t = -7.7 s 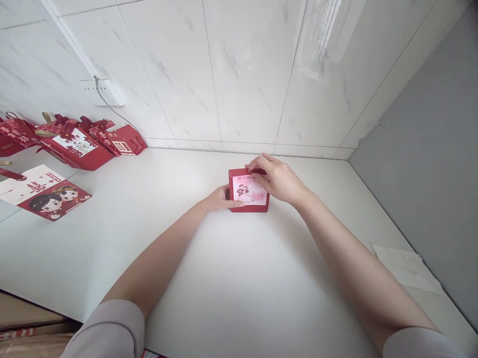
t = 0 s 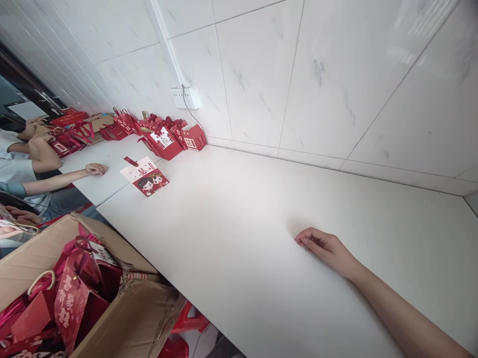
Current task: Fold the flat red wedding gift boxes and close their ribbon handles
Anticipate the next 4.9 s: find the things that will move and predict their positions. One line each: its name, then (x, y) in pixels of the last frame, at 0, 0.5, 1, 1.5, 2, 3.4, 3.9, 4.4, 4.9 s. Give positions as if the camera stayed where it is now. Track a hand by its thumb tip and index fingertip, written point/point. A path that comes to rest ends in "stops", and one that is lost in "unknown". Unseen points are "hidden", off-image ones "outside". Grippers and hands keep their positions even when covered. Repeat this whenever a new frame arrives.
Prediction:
red and pink gift box with cartoon wedding couple: (145, 177) (145, 177) (145, 177) (145, 177) (148, 166) (318, 226) (312, 210) (316, 206) (315, 206)
right hand: (305, 238)/(300, 243) (302, 238)/(298, 244) (303, 240)/(299, 244) (302, 236)/(298, 243) (301, 233)/(296, 240) (329, 220)/(317, 208) (318, 224)/(321, 196) (331, 211)/(324, 201) (326, 213)/(311, 210)

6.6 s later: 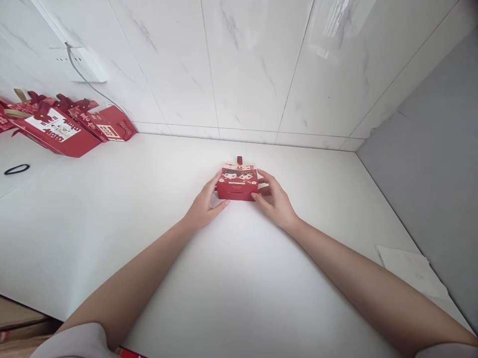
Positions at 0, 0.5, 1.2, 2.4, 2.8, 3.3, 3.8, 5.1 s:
left hand: (230, 202)/(219, 171) (228, 202)/(226, 175) (229, 202)/(226, 176) (230, 211)/(217, 213) (224, 201)/(224, 179) (230, 212)/(228, 197) (235, 210)/(221, 210) (218, 187)/(226, 181)
right hand: (254, 194)/(256, 175) (254, 199)/(251, 177) (254, 199)/(252, 176) (256, 200)/(255, 181) (253, 203)/(247, 182) (249, 210)/(247, 197) (249, 207)/(252, 208) (253, 195)/(250, 192)

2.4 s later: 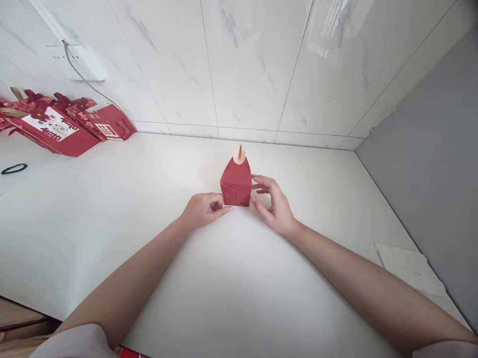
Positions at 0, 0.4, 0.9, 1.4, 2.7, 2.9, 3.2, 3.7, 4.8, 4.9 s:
left hand: (230, 209)/(217, 212) (224, 200)/(224, 178) (230, 210)/(227, 196) (234, 209)/(221, 209) (217, 186)/(226, 180) (217, 186)/(226, 184) (218, 187)/(226, 190) (224, 200)/(232, 186) (219, 191)/(228, 189) (219, 192)/(228, 190)
right hand: (255, 198)/(254, 179) (252, 201)/(247, 180) (249, 209)/(247, 196) (249, 205)/(251, 207) (253, 193)/(250, 191) (254, 190)/(251, 189) (255, 191)/(252, 189) (255, 189)/(253, 188) (252, 196)/(244, 191) (252, 196)/(243, 193)

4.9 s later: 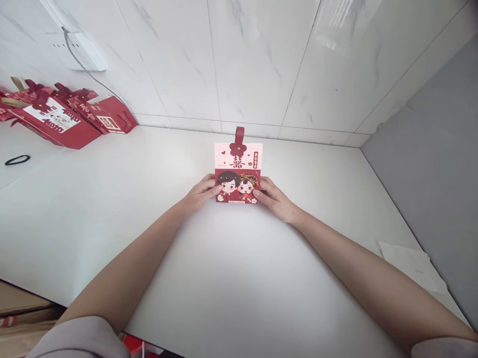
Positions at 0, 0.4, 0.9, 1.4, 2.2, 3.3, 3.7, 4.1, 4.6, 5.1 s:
left hand: (222, 186)/(230, 185) (213, 174)/(225, 178) (220, 180)/(222, 169) (226, 187)/(226, 172) (225, 192)/(229, 175) (230, 190)/(230, 182) (232, 197)/(220, 163) (234, 206)/(225, 162) (225, 186)/(230, 170) (227, 191)/(230, 170)
right hand: (255, 191)/(245, 188) (255, 192)/(248, 184) (252, 196)/(250, 175) (254, 196)/(248, 176) (253, 197)/(247, 181) (256, 192)/(258, 200) (253, 201)/(249, 205) (247, 214)/(238, 207) (248, 208)/(237, 187) (255, 201)/(240, 190)

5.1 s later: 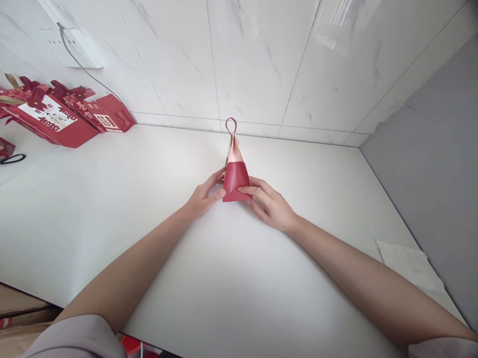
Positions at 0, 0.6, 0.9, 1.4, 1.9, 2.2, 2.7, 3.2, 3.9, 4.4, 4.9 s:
red and pink gift box with cartoon wedding couple: (236, 173) (234, 175) (233, 179) (245, 179) (249, 179) (247, 178) (245, 177) (235, 174) (240, 168) (239, 173) (240, 175)
left hand: (226, 190)/(229, 170) (233, 206)/(232, 171) (234, 205)/(231, 170) (238, 213)/(232, 169) (242, 216)/(236, 172) (240, 212)/(234, 171) (240, 209)/(232, 168) (226, 190)/(231, 182) (228, 196)/(236, 176) (230, 197)/(235, 182) (237, 194)/(237, 192)
right hand: (254, 201)/(239, 190) (252, 203)/(237, 190) (249, 206)/(235, 193) (251, 200)/(254, 175) (257, 191)/(252, 181) (250, 198)/(245, 183) (248, 202)/(246, 185) (249, 205)/(246, 175) (253, 196)/(249, 172) (252, 201)/(248, 175) (251, 195)/(251, 172)

